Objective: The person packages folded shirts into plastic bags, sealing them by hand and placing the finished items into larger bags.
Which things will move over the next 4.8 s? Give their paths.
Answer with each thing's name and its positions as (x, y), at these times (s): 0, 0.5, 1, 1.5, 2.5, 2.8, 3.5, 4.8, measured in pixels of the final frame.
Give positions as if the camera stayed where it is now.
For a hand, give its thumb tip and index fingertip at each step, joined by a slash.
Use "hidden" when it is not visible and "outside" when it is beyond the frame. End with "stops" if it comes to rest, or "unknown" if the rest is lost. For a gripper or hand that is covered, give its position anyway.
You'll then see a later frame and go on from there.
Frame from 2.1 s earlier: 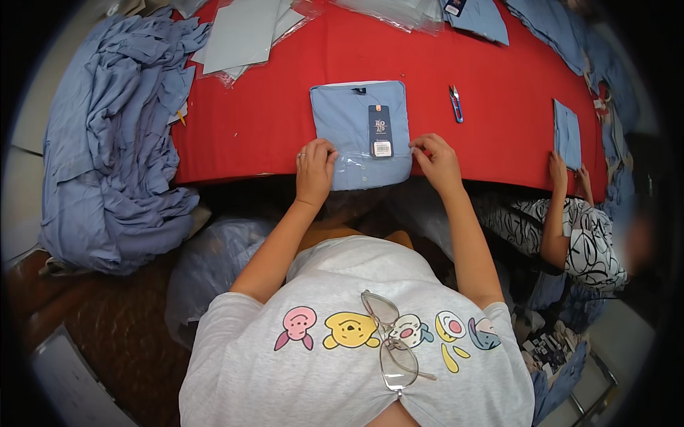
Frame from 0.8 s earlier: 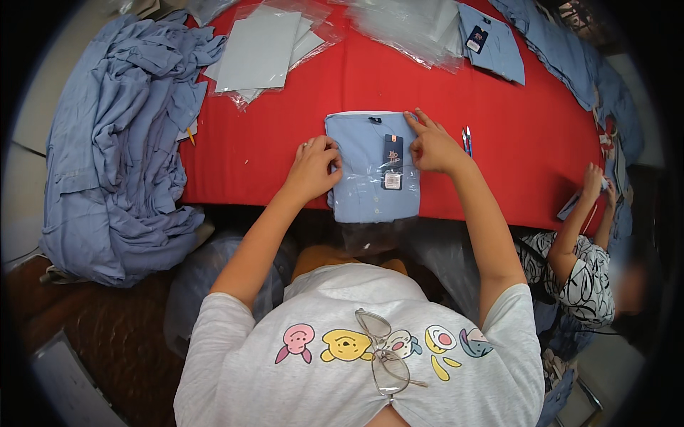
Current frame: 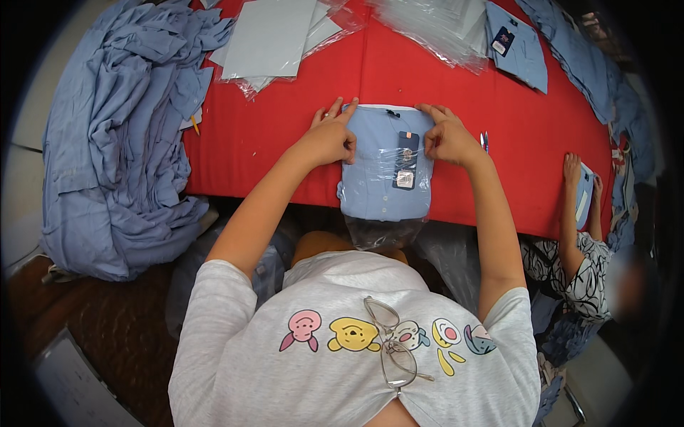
folded light blue shirt with tag: (387, 162) (388, 160) (386, 157) (383, 150) (396, 157) (394, 145) (396, 138) (390, 102)
clear plastic bag: (386, 197) (383, 189) (380, 180) (381, 178) (401, 109) (399, 100) (395, 98) (390, 111)
left hand: (350, 161)/(346, 153) (349, 139)/(346, 133) (357, 122)/(352, 112) (370, 157)/(359, 136) (389, 211)/(408, 186) (393, 198)/(406, 171) (396, 183)/(407, 161) (399, 142)/(420, 128)
right hand: (434, 153)/(433, 150) (438, 148)/(441, 147) (440, 137)/(445, 134) (415, 164)/(419, 145) (421, 221)/(421, 212) (419, 211)/(420, 201) (407, 186)/(403, 187) (389, 193)/(383, 195)

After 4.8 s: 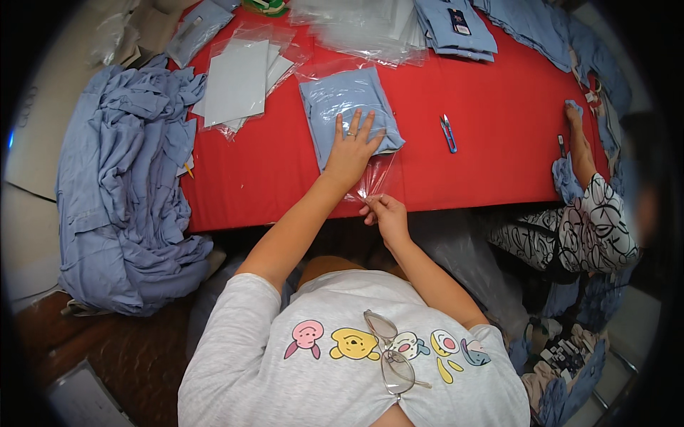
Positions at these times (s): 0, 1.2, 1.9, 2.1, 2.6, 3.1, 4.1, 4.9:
folded light blue shirt with tag: (348, 115) (346, 138) (338, 145) (343, 147) (346, 154) (347, 163) stops
clear plastic bag: (351, 123) (344, 147) (344, 159) (348, 158) (350, 165) (352, 178) stops
left hand: (366, 149)/(382, 130) (355, 200)/(350, 192) (305, 143)/(293, 148) (306, 144)/(295, 147) (360, 133)/(364, 113) (361, 156)/(366, 129) (369, 224)/(367, 215) (349, 203)/(347, 194)
right hand: (369, 197)/(365, 201) (318, 151)/(315, 124) (330, 145)/(342, 117) (330, 151)/(357, 115) (344, 180)/(365, 139) (401, 228)/(404, 209) (423, 226)/(426, 220) (370, 196)/(372, 194)

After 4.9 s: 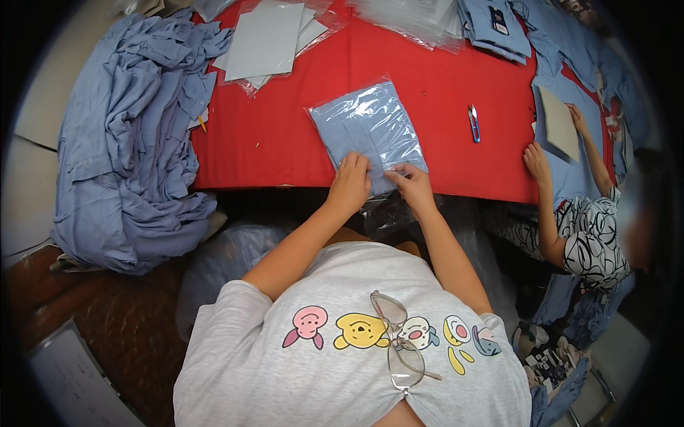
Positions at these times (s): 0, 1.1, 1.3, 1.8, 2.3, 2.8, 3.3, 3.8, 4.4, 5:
folded light blue shirt with tag: (369, 137) (374, 136) (375, 135) (399, 38) (358, 92) (361, 90) (364, 96) (403, 119) (381, 106) (374, 120)
clear plastic bag: (372, 149) (380, 149) (385, 147) (393, 60) (360, 112) (362, 110) (365, 113) (411, 124) (391, 86) (370, 136)
left hand: (367, 176)/(366, 166) (384, 174)/(381, 161) (388, 157)/(383, 158) (313, 58)/(378, 51) (305, 161)/(315, 166) (338, 147)/(343, 125) (320, 127)/(318, 122) (412, 153)/(413, 157) (361, 71)/(364, 42) (328, 184)/(335, 173)
right hand: (389, 172)/(390, 170) (417, 211)/(418, 206) (419, 191)/(422, 188) (368, 166)/(370, 160) (364, 184)/(368, 179) (355, 117)/(359, 88) (433, 146)/(432, 142) (411, 172)/(400, 161) (433, 100)/(424, 85) (394, 191)/(388, 175)

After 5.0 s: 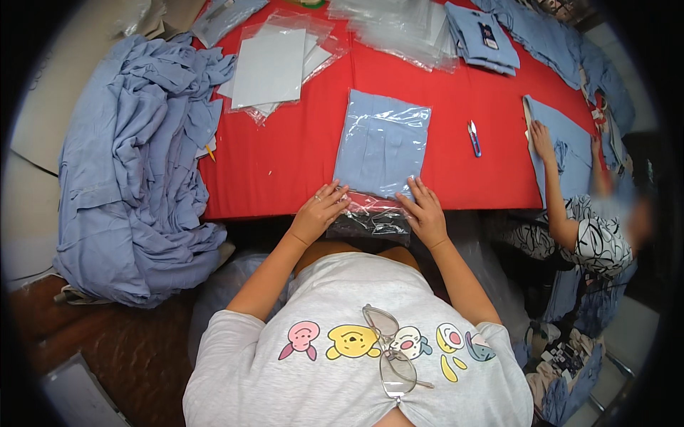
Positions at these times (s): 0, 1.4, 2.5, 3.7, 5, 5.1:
folded light blue shirt with tag: (382, 144) (382, 150) (388, 148) (228, 9) stops
clear plastic bag: (379, 160) (382, 150) (388, 148) (229, 10) stops
left hand: (342, 209)/(349, 198) (389, 148)/(391, 123) (378, 151)/(355, 120) (231, 37)/(225, 30) (462, 42)/(460, 53) (462, 39)/(455, 47)
right hand: (406, 211)/(399, 196) (385, 150)/(397, 124) (423, 120)/(434, 111) (377, 137)/(374, 135) (492, 231)/(492, 229) (496, 237)/(495, 235)

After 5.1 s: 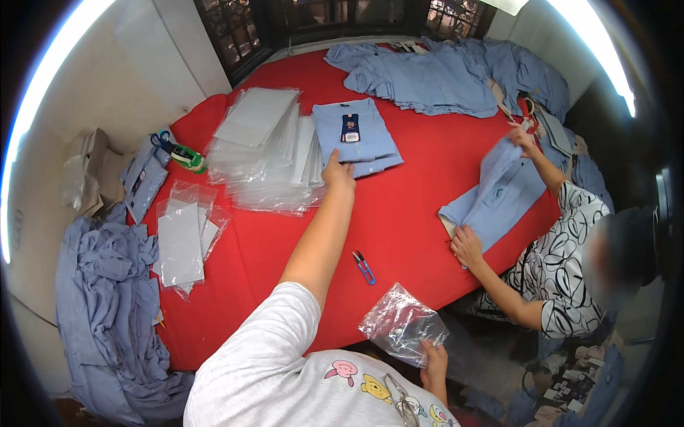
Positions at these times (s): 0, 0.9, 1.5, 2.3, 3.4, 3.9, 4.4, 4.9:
folded light blue shirt with tag: (354, 131) (280, 310) (281, 316) (276, 319) stops
clear plastic bag: (403, 325) (386, 300) (391, 316) (328, 378) (294, 399) (322, 394) (329, 405) (312, 423)
left hand: (335, 147)/(336, 155) (269, 334)/(268, 326) (304, 324)/(301, 304) (308, 376)/(305, 343) (162, 415)/(148, 409) (333, 418)/(321, 380) (333, 416)/(328, 418) outside/(305, 425)
right hand: (423, 341)/(424, 338) (413, 310)/(412, 302) (418, 313)/(418, 301) (347, 357)/(345, 359) (312, 411)/(306, 409) (352, 416)/(330, 413) (359, 418)/(349, 415) (333, 426)/(334, 424)

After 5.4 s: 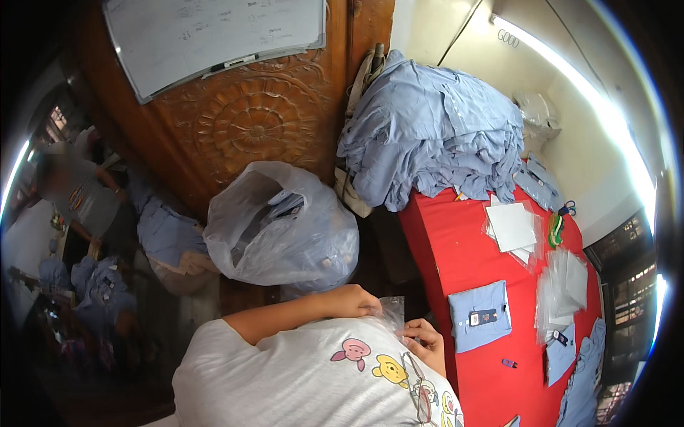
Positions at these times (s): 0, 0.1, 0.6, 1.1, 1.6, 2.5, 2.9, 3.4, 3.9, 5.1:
clear plastic bag: (390, 315) (385, 310) (391, 318) (436, 351) (446, 352) (415, 354) (426, 376) (443, 345) (438, 328) (476, 363)
left hand: (371, 316)/(379, 314) (366, 312)/(374, 311) (371, 322)/(377, 318) (415, 359)/(422, 351) (432, 360)/(428, 361) (403, 339)/(407, 321) (440, 378)/(457, 349) (443, 326)/(441, 333) (430, 289)/(428, 297) (479, 354)/(492, 348)
right hand: (402, 343)/(400, 331) (394, 338)/(394, 326) (403, 347)/(399, 340) (452, 361)/(445, 364) (461, 370)/(461, 371) (456, 353)/(454, 355) (444, 390)/(443, 386) (464, 358)/(462, 355) (479, 326)/(472, 326) (488, 366)/(489, 364)

